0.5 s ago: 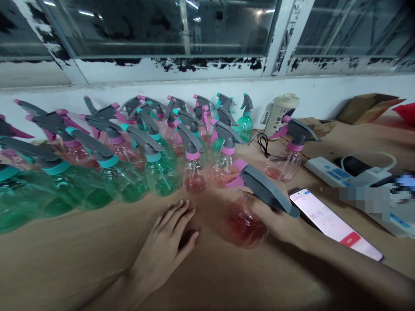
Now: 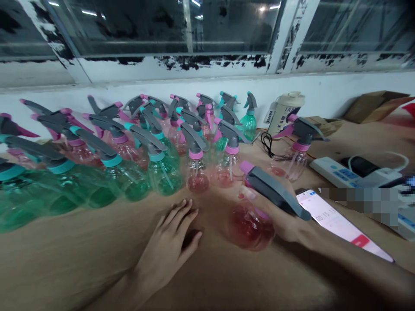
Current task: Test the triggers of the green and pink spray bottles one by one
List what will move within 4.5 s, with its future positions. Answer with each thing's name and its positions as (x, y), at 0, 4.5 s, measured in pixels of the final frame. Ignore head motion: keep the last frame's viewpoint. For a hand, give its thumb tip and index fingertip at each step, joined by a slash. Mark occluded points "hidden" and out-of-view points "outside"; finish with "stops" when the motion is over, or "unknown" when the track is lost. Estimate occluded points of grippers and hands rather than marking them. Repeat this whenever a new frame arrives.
pink spray bottle with darker body: (255, 212) (253, 222)
right hand: (247, 195)/(249, 198) (238, 239)/(237, 208)

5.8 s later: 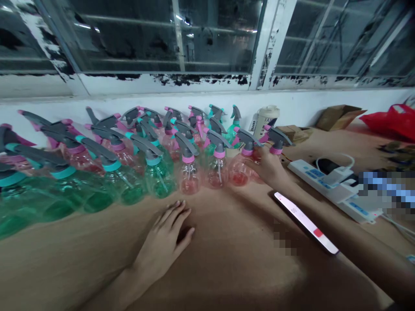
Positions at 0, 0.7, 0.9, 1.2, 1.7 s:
pale pink spray bottle: (275, 145) (275, 145) (271, 156) (294, 157) (244, 206)

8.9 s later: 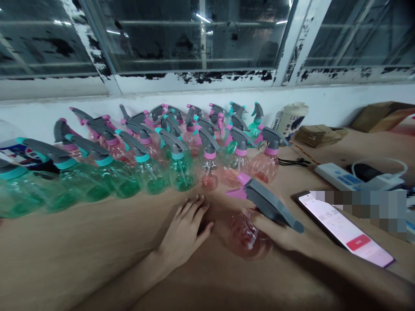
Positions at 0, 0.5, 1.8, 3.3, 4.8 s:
pale pink spray bottle: (255, 220) hidden (253, 221) (289, 198) (293, 161)
left hand: (210, 223)/(209, 206) (210, 223)/(209, 206) (210, 223)/(210, 207) (210, 222)/(209, 207) outside

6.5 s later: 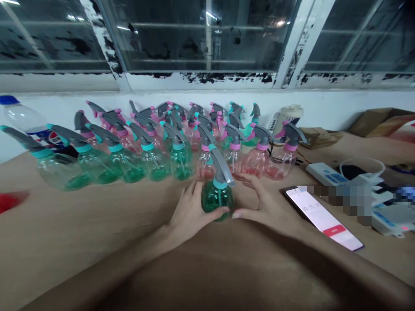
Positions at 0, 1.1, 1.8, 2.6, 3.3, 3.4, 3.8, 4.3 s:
green spray bottle: (217, 188) (217, 197) (217, 198) (215, 197) (214, 202) stops
left hand: (225, 207)/(210, 183) (188, 215)/(186, 196) (189, 217)/(190, 202) stops
right hand: (232, 214)/(236, 175) (201, 189)/(201, 172) (203, 188)/(202, 176) (202, 184)/(205, 183) (201, 194)/(196, 174) (202, 193)/(197, 175) (202, 193)/(194, 177) (196, 198)/(197, 185)

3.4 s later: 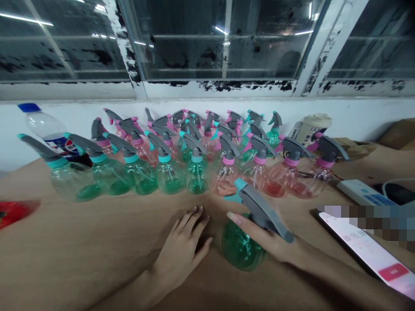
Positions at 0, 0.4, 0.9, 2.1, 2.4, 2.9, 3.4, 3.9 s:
right hand: (234, 219)/(228, 196) (234, 218)/(225, 198) (227, 224)/(226, 207) (233, 219)/(230, 197) (232, 218)/(229, 204) (231, 216)/(226, 202) (233, 217)/(237, 209) (229, 217)/(229, 201)

